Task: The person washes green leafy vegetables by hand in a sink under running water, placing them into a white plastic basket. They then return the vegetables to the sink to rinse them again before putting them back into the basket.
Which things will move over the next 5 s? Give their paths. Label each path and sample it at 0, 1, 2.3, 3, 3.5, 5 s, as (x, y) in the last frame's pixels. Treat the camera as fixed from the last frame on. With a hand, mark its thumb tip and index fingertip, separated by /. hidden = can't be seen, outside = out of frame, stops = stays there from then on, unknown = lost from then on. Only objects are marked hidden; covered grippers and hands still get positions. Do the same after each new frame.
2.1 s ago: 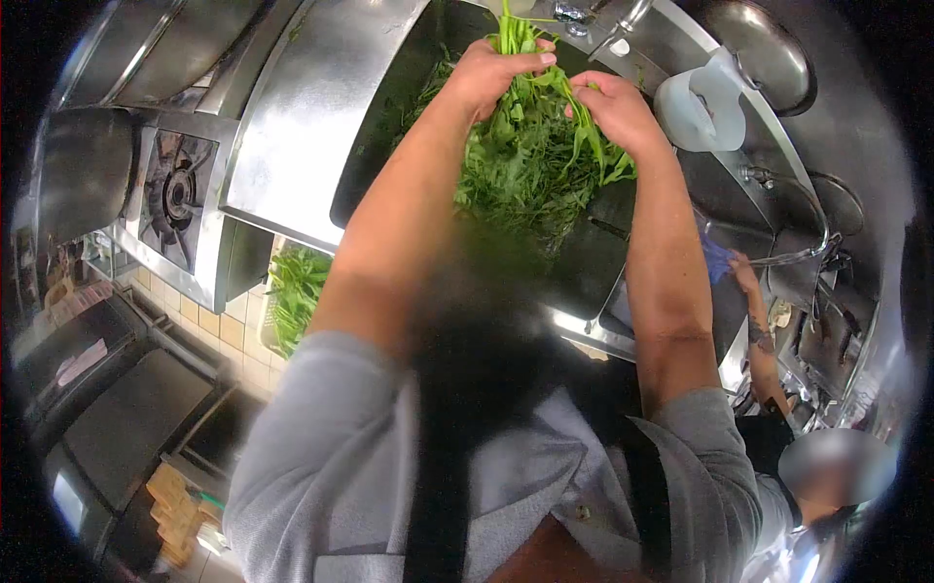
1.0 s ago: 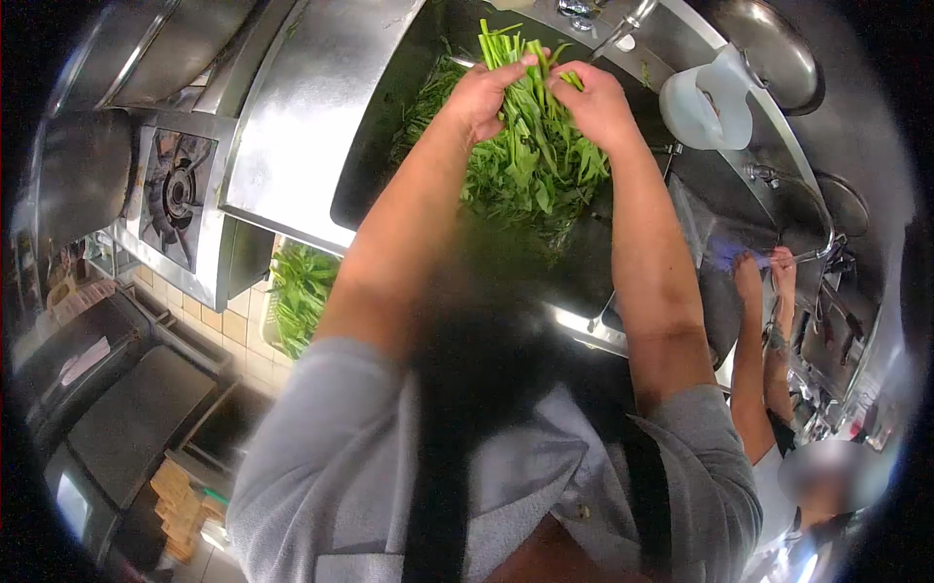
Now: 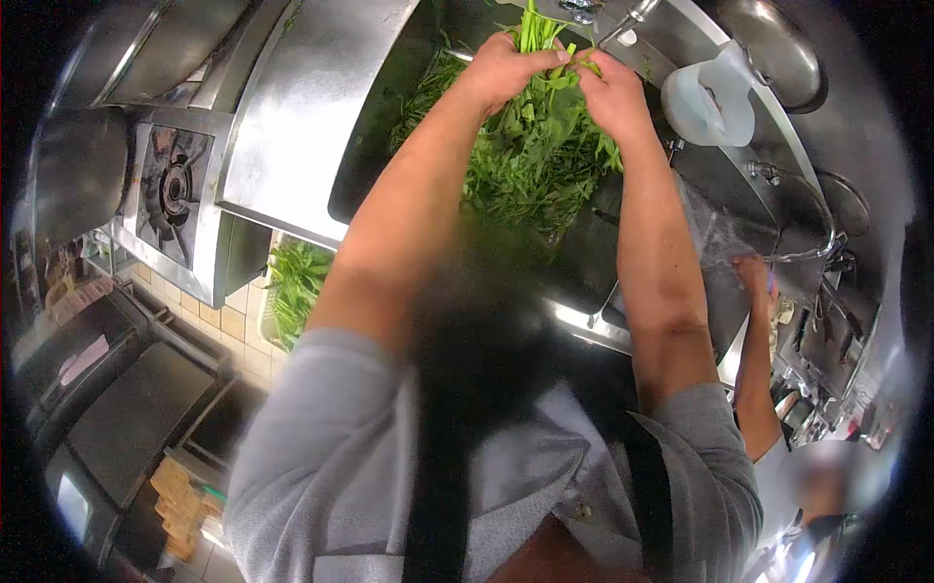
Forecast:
bunch of leafy greens: (540, 87) (521, 89) (516, 106) (535, 94) (527, 90) (484, 102)
bundle of aligned green stalks: (601, 128) (615, 155) (585, 150) (608, 148) (623, 149) (613, 124)
left hand: (566, 55)/(559, 49) (538, 52)/(531, 45) (527, 66)/(538, 65) (569, 79)/(557, 65) (558, 69)/(556, 52) (524, 63)/(527, 56)
right hand: (575, 66)/(574, 56) (587, 80)/(589, 78) (554, 87)/(556, 80) (570, 95)/(583, 79) (589, 97)/(590, 88) (612, 51)/(607, 50)

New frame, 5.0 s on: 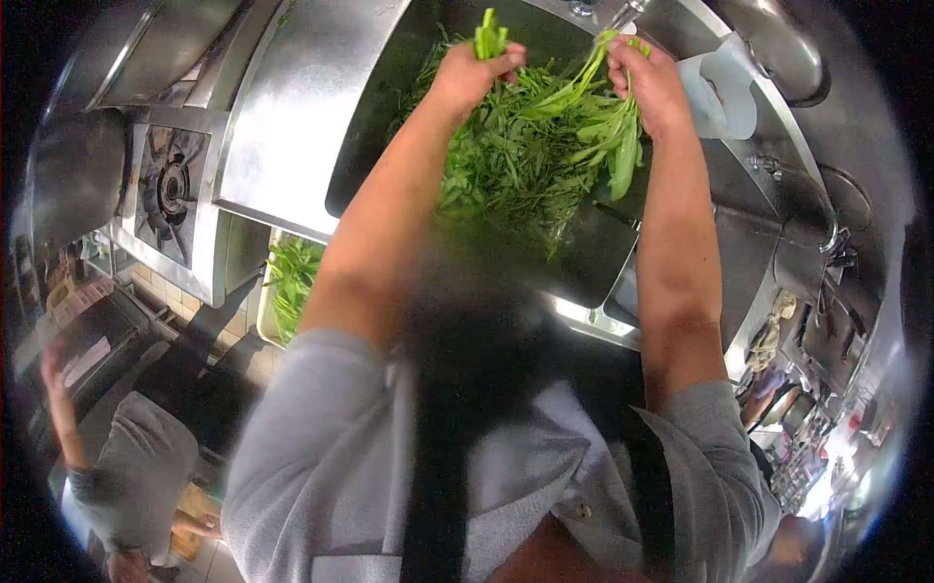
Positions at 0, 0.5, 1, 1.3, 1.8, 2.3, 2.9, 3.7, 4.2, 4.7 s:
bunch of leafy greens: (482, 95) (525, 80) (505, 90) (532, 100) (480, 93) (508, 81) (508, 83) (523, 102) (520, 103) (534, 106)
bundle of aligned green stalks: (613, 117) (612, 137) (595, 114) (596, 135) (612, 120) (618, 140) (579, 135) (605, 155) (607, 140) (604, 140)
left hand: (522, 55)/(524, 48) (562, 36)/(556, 40) (528, 50)/(528, 40) (563, 79)/(557, 56) (508, 57)/(515, 46) (535, 29)/(528, 36) (527, 28)/(530, 38) (541, 46)/(543, 53) (530, 44)/(546, 45) (542, 53)/(556, 62)
right hand: (611, 42)/(607, 42) (569, 62)/(571, 59) (620, 49)/(614, 48) (557, 61)/(560, 63) (611, 44)/(602, 50) (589, 75)/(587, 72) (560, 72)/(567, 57) (585, 80)/(587, 82) (576, 70)/(574, 70) (578, 59)/(579, 67)

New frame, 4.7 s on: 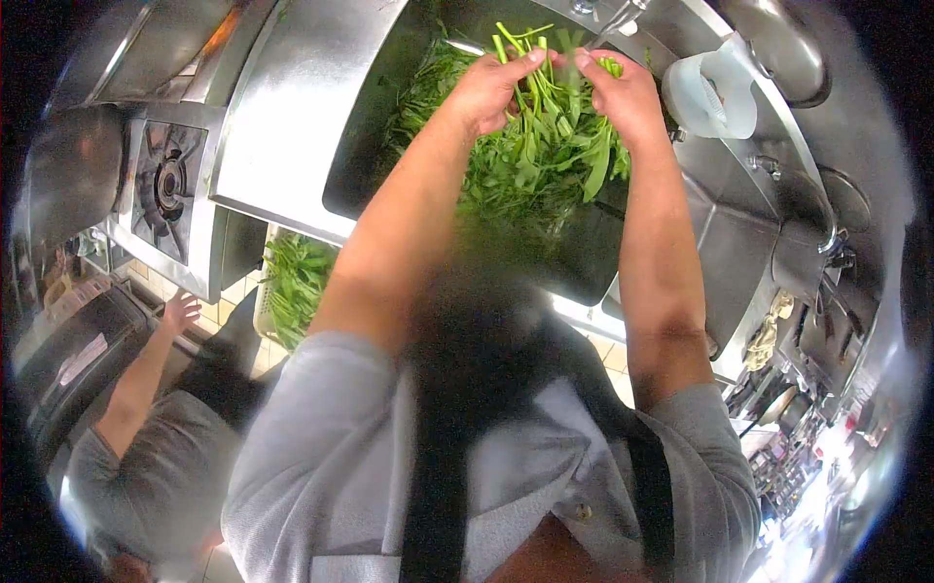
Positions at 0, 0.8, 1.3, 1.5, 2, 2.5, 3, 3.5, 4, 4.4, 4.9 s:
bunch of leafy greens: (534, 102) (462, 117) (524, 75) (516, 76) (512, 86) (500, 107) (526, 129) (463, 122) (520, 92) (521, 92) (510, 89)
bundle of aligned green stalks: (604, 137) (621, 110) (608, 125) (605, 139) (582, 136) (610, 128) (580, 124) (594, 104) (584, 119) (572, 129) (587, 152)
left hand: (543, 49)/(557, 58) (487, 58)/(485, 58) (556, 28)/(539, 32) (537, 25)/(540, 29) (520, 33)/(527, 34) (529, 63)/(515, 47) (556, 105)/(542, 100) (493, 74)/(489, 63) (556, 57)/(542, 46) (547, 54)/(539, 53) (515, 33)/(513, 39)
right hand: (579, 56)/(580, 63) (622, 31)/(619, 31) (583, 49)/(581, 50) (570, 77)/(570, 72) (569, 69)/(573, 66) (615, 40)/(612, 48) (542, 61)/(542, 62) (609, 40)/(597, 40) (569, 53)/(561, 53) (551, 67)/(553, 62) (565, 83)/(563, 82)

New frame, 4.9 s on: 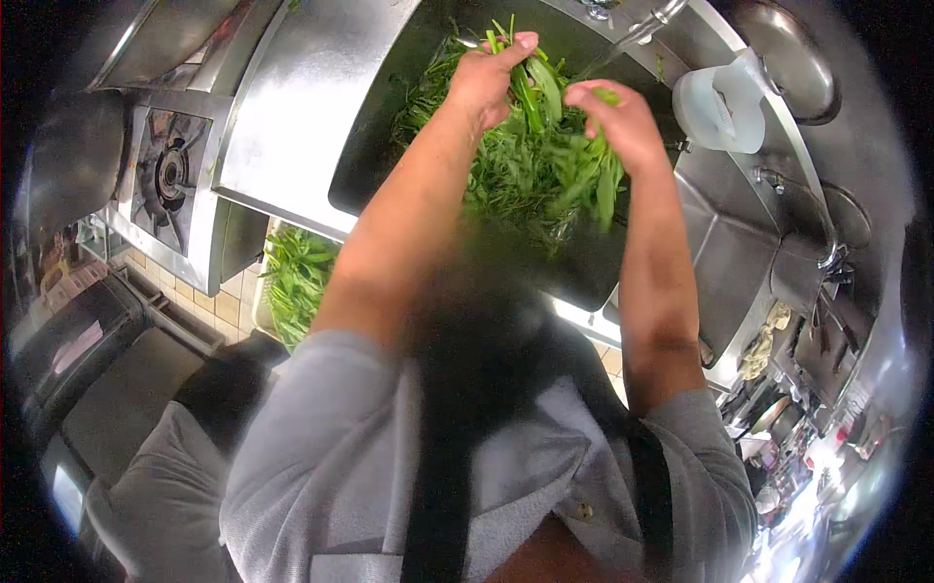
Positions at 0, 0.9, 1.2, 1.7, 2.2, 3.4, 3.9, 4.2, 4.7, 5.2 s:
bunch of leafy greens: (525, 93) (524, 112) (517, 113) (522, 112) (530, 95) (532, 109) hidden hidden hidden hidden
bundle of aligned green stalks: (598, 160) (606, 157) (587, 164) (572, 155) (598, 142) (636, 183) (490, 251) (258, 384) (278, 327) (264, 345)
left hand: (533, 37)/(530, 43) (524, 57)/(510, 67) (517, 61)/(502, 73) (521, 59)/(506, 71) (512, 44)/(501, 53) (584, 171)/(546, 132) (521, 220)/(498, 182) (280, 303)/(264, 295) (309, 302)/(271, 315) (287, 231)/(238, 215)
right hand: (580, 90)/(578, 89) (577, 91)/(583, 92) (552, 104)/(553, 102) (551, 92)/(553, 88) (598, 76)/(594, 74) (677, 133)/(672, 127) (545, 150)/(526, 126) (580, 210)/(564, 184) (611, 277)/(610, 258) (603, 200)/(599, 188)

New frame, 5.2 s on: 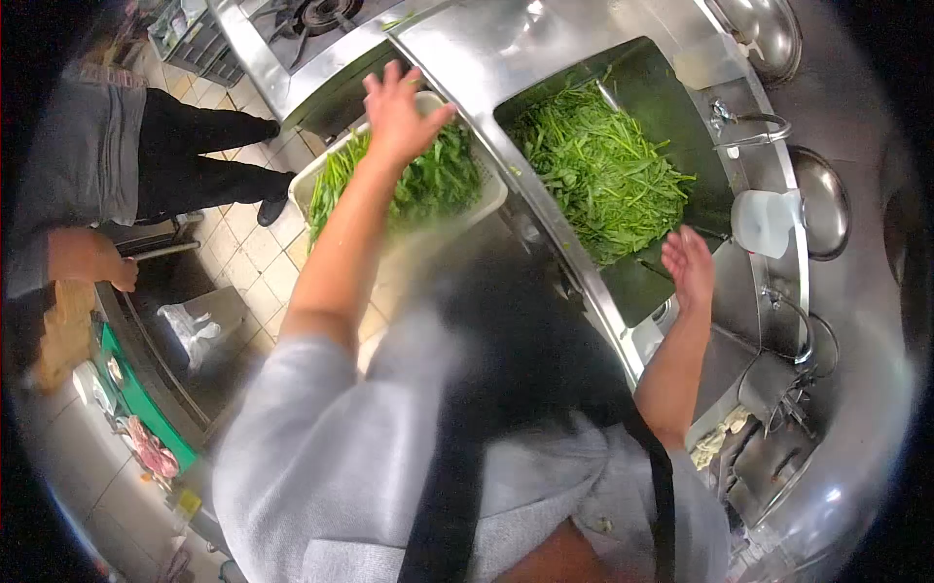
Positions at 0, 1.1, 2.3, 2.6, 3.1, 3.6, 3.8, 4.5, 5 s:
bunch of long-stemmed leafy greens: hidden hidden (642, 166) (668, 158) (690, 148) (704, 167) (707, 184) (733, 198) (714, 190)
right hand: (686, 231)/(681, 226) (532, 141)/(535, 128) (648, 133)/(640, 139) (681, 131)/(668, 130) (696, 131)/(687, 126) (709, 202)/(715, 185) (715, 208)/(721, 190) (740, 222)/(740, 207) (709, 206)/(711, 193)

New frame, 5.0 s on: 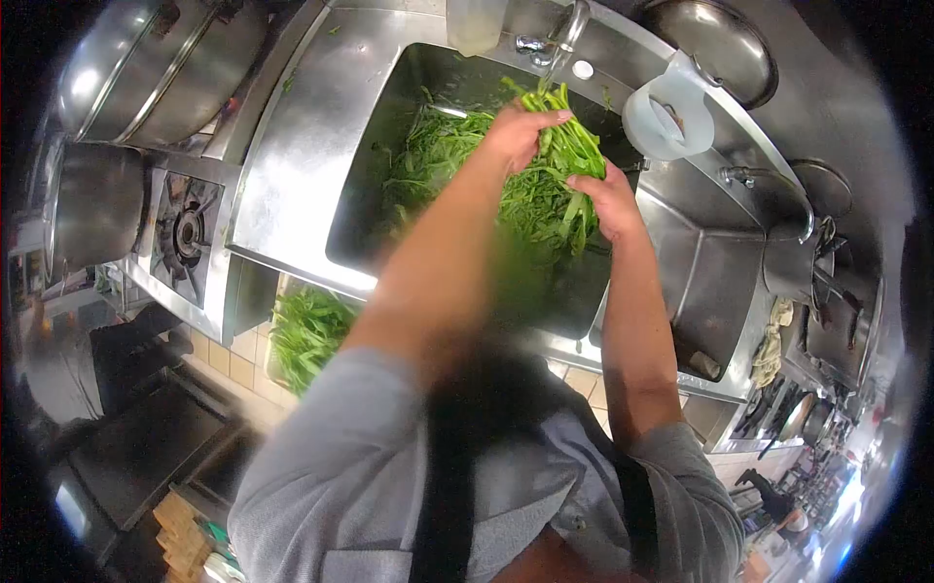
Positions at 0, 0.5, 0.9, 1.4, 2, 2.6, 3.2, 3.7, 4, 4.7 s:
bunch of long-stemmed leafy greens: (566, 152) (600, 161) (609, 164) (547, 151) (515, 149) (504, 151) (506, 148) (515, 150) (493, 152) (511, 153)
left hand: (568, 108)/(554, 95) (551, 114)/(542, 96) (486, 168)/(474, 148) (548, 102)/(545, 96) (531, 96)/(521, 90) (522, 107)/(517, 95) (514, 97)/(508, 95) (518, 95)/(515, 99) (501, 98)/(500, 102) (522, 103)/(520, 106)
right hand: (571, 174)/(571, 151) (616, 190)/(612, 167) (622, 186)/(621, 162) (553, 182)/(559, 159) (553, 131)/(554, 128) (539, 94)/(538, 92) (529, 109)/(527, 104) (528, 117)/(535, 108) (564, 106)/(567, 105) (528, 122)/(530, 115)

